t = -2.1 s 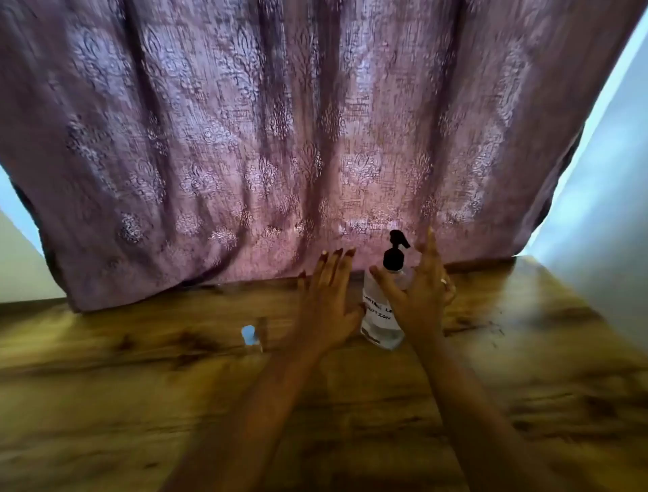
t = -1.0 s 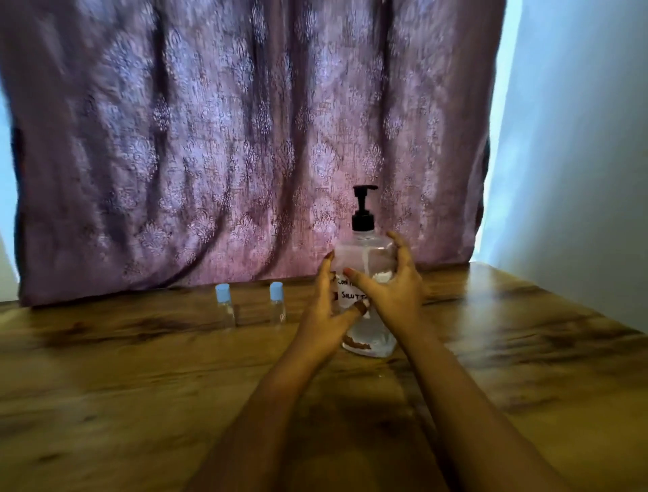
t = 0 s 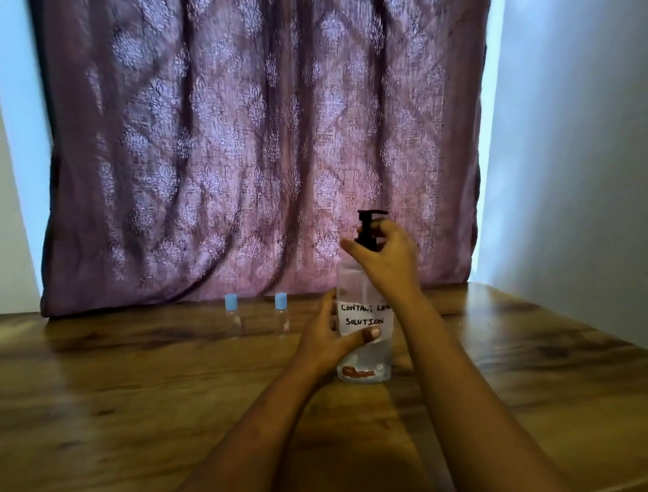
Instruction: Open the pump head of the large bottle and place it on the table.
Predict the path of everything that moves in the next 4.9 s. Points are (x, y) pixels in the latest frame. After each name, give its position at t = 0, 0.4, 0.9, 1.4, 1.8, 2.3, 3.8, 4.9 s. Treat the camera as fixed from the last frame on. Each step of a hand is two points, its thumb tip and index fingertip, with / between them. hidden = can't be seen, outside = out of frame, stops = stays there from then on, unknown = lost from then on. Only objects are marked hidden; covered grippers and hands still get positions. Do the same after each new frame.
black pump head with tube: (367, 230) (368, 233) (368, 231) (369, 231) (370, 232) (360, 232) (361, 227) (370, 200)
left hand: (385, 330)/(356, 293) (384, 328)/(357, 288) (382, 327)/(358, 289) (388, 331)/(363, 289) (389, 330)/(362, 288) (362, 265)/(355, 249) (366, 270)/(358, 251) (364, 270)/(339, 247)
right hand: (341, 236)/(359, 229) (354, 243)/(367, 233) (360, 242)/(372, 226) (358, 242)/(369, 231) (359, 243)/(372, 229) (357, 235)/(358, 234) (337, 238)/(360, 226) (350, 218)/(354, 209)

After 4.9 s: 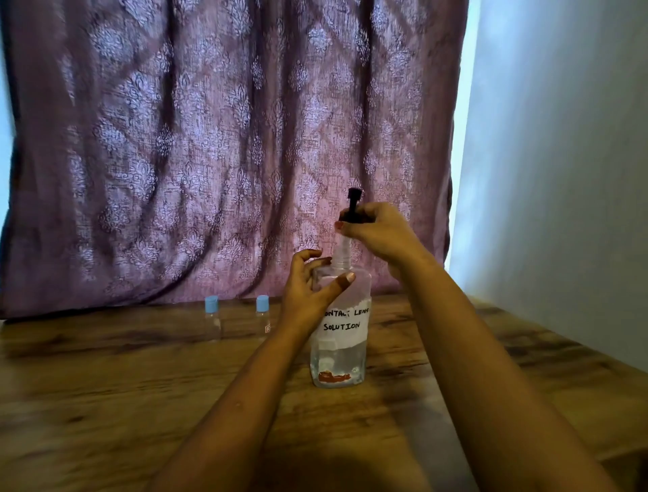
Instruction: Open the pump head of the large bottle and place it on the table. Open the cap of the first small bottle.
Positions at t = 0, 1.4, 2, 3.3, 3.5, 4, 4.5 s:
large clear labeled solution bottle: (340, 323) (340, 322) (339, 323) (358, 304) stops
black pump head with tube: (354, 208) (417, 366) hidden (415, 373) stops
small clear bottle: (263, 324) (263, 324) (263, 324) (263, 323) (261, 326) (273, 356) (276, 356)
small light blue cap: (262, 303) (262, 303) (262, 303) (263, 302) (266, 303) (272, 330) (276, 331)
left hand: (347, 274)/(323, 252) (299, 349)/(283, 320) (282, 362)/(276, 333) (242, 335)/(243, 318) (258, 334)/(246, 311) (281, 359)/(278, 344) (278, 367)/(282, 350)
right hand: (335, 224)/(339, 216) (408, 364)/(419, 352) (333, 352)/(353, 298) (259, 309)/(260, 294) (260, 310)/(263, 295) (264, 342)/(267, 322) (269, 340)/(269, 326)

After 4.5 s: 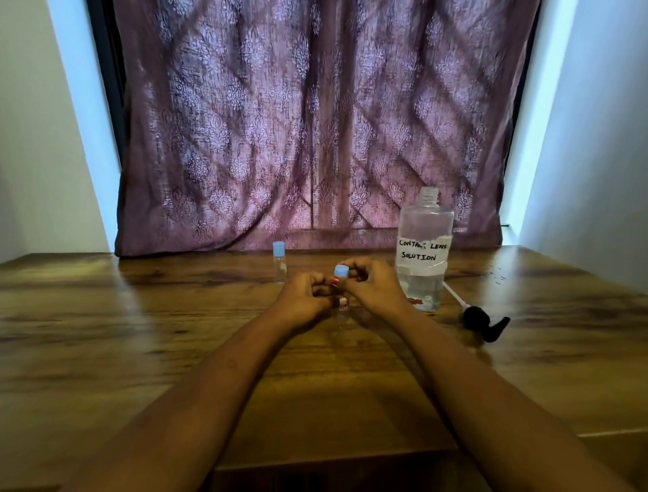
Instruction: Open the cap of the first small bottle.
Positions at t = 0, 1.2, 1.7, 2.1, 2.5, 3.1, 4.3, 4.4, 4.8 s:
small light blue cap: (341, 272) (341, 271) (341, 272) (342, 270) (342, 270) (342, 269) (354, 252) (365, 244) (358, 274)
right hand: (335, 280)/(334, 268) (334, 280)/(336, 265) (331, 282)/(334, 256) (335, 277)/(330, 250) (337, 279)/(330, 254) (331, 273)/(334, 254) (345, 258)/(346, 245) (356, 249)/(362, 232) (352, 276)/(356, 270)

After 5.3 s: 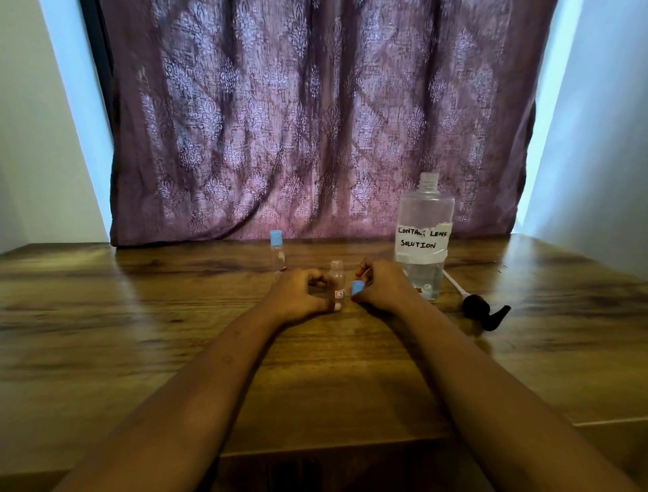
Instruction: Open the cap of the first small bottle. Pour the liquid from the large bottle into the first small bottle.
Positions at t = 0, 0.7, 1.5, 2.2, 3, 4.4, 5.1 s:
large clear labeled solution bottle: (423, 240) (422, 241) (403, 251) (401, 251) (402, 245) stops
left hand: (342, 306)/(337, 281) (347, 284)/(341, 272) (338, 279)/(341, 271) (335, 277)/(338, 269) (335, 278)/(332, 265) stops
right hand: (350, 300)/(354, 278) (398, 227)/(453, 200) (381, 263)/(387, 218) (383, 260)/(372, 224) (391, 255)/(368, 225) stops

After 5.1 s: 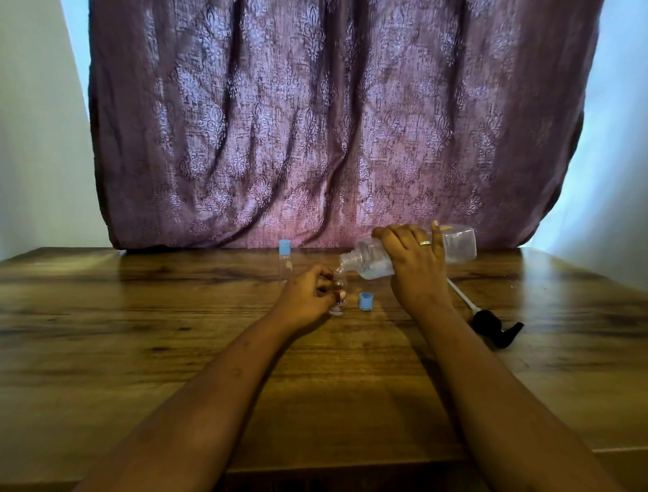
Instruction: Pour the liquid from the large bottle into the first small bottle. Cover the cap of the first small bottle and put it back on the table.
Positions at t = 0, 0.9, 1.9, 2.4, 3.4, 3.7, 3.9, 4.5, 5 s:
small light blue cap: (366, 301) (366, 301) (366, 301) (366, 301) (366, 301) (366, 301) (366, 301) (366, 301) (356, 281)
right hand: (405, 265)/(378, 235) (405, 263)/(378, 235) (404, 266)/(378, 235) (404, 267)/(377, 235) (386, 266)/(391, 224) (378, 249)/(427, 210) (384, 244)/(437, 209) (356, 260)/(354, 251) (354, 288)/(348, 278)

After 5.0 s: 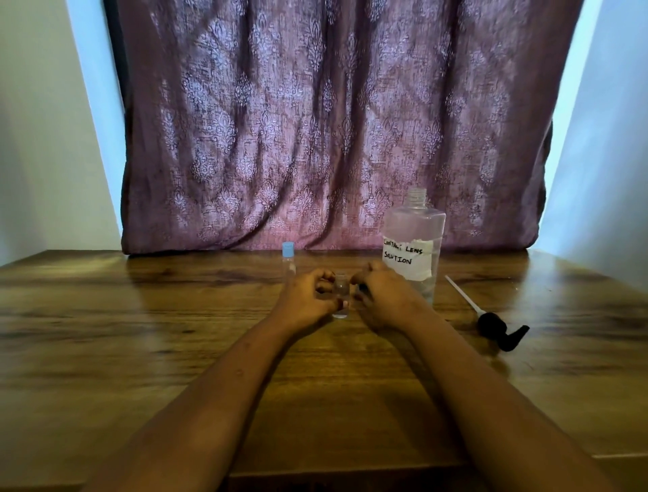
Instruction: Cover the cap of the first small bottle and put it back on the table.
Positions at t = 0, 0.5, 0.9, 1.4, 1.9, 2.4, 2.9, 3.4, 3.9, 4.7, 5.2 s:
small clear bottle: (341, 297) (340, 297) (340, 297) (340, 297) (341, 297) (340, 297) (341, 297) (340, 298) (340, 298) (342, 299) (339, 273)
small light blue cap: (359, 283) (348, 260) (341, 270) (341, 270) (341, 271) (342, 271) (343, 270) (341, 271) (340, 272) (343, 273) (343, 250)
left hand: (345, 302)/(341, 282) (348, 299)/(343, 282) (347, 299)/(344, 282) (346, 300)/(346, 279) (344, 300)/(345, 282) (346, 301)/(341, 286) (346, 302)/(342, 286) (345, 300)/(341, 287) (347, 298)/(342, 287) (343, 287)/(337, 279) (318, 273)/(313, 256)
right hand: (357, 291)/(351, 280) (343, 266)/(353, 255) (340, 277)/(337, 259) (337, 278)/(336, 258) (344, 277)/(329, 257) (332, 281)/(340, 242) (334, 280)/(344, 245) (332, 280)/(346, 242) (331, 281)/(343, 241) (325, 286)/(348, 262) (333, 263)/(344, 247)

